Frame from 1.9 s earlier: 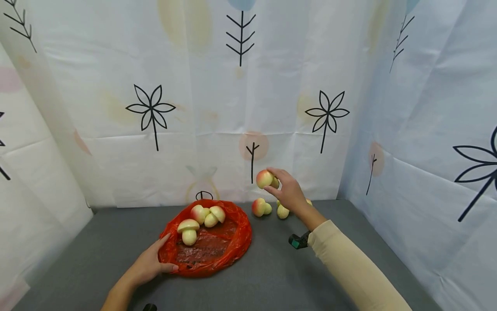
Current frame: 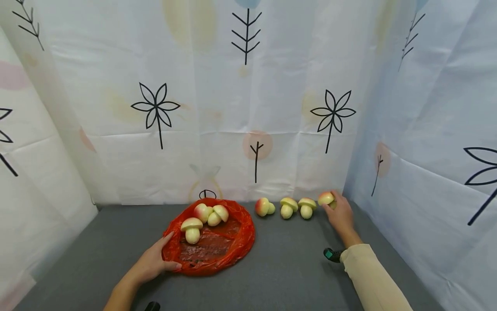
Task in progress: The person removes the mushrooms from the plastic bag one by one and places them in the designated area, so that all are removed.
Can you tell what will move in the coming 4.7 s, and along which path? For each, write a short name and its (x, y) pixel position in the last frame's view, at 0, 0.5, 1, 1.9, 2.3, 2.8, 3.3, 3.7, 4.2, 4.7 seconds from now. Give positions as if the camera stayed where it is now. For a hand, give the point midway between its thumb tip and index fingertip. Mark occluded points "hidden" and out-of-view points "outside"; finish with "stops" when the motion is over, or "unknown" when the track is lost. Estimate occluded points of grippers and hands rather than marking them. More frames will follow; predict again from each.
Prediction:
right hand: (328, 198) (329, 205) (328, 206) (334, 206) (324, 201) (297, 196) (263, 200) (238, 203) (221, 211) (213, 218)

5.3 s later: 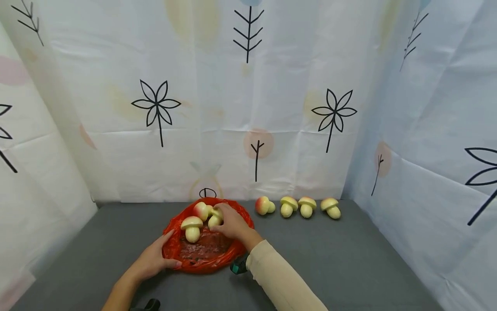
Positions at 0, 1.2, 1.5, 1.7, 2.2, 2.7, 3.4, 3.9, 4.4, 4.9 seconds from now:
cream toy mushroom: (215, 219) (219, 222) (222, 216) (228, 210) (250, 207) (263, 215) (269, 219) stops
right hand: (210, 220) (213, 225) (217, 219) (223, 213) (245, 208) (259, 215) (265, 219) stops

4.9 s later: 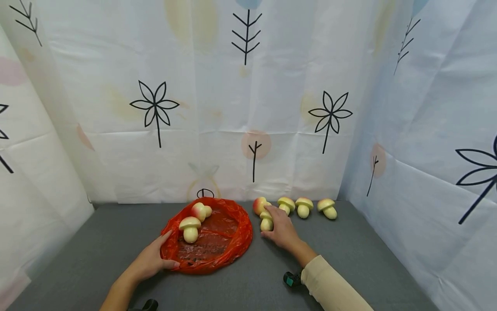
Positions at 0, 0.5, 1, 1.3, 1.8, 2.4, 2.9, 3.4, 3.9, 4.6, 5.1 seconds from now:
cream toy mushroom: (190, 229) (190, 229) (190, 229) (190, 229) (190, 229) (190, 229) (189, 229) (191, 229) (191, 233) (212, 244) (231, 245)
right hand: (261, 221) (258, 214) (235, 207) (221, 209) (201, 216) (189, 227) (185, 231) (187, 232) (188, 236) (210, 248) (229, 249)

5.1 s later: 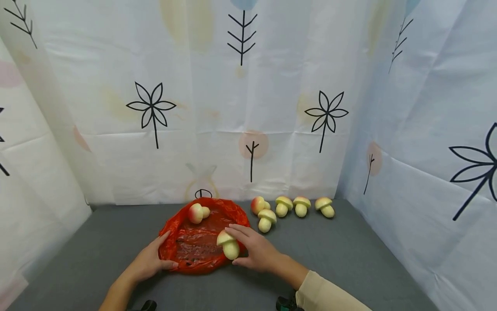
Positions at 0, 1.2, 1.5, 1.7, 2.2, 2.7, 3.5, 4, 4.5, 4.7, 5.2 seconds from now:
cream toy mushroom: (228, 244) (258, 229) (263, 225) (267, 223) (275, 220) (280, 218) (286, 223) stops
right hand: (227, 249) (257, 233) (263, 229) (267, 227) (274, 224) (279, 222) (285, 224) stops

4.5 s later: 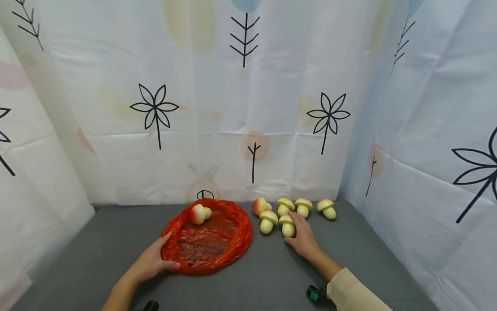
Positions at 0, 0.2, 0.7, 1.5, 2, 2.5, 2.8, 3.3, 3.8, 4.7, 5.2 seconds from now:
right hand: (286, 226) (287, 224) (288, 224) (284, 204) (264, 188) (245, 182) (231, 185) (213, 198) (198, 214) (191, 221) (192, 224)

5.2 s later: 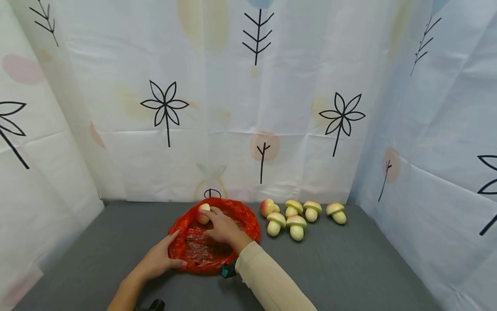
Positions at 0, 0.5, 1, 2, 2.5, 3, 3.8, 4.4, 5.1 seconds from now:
cream toy mushroom with red-tinted cap: (203, 213) (208, 211) (212, 210) (212, 216) (210, 218) (215, 223) (243, 222) (263, 213) (290, 202)
right hand: (200, 223) (203, 220) (211, 217) (212, 216) (210, 217) (217, 220) (248, 222) (268, 215) (298, 204)

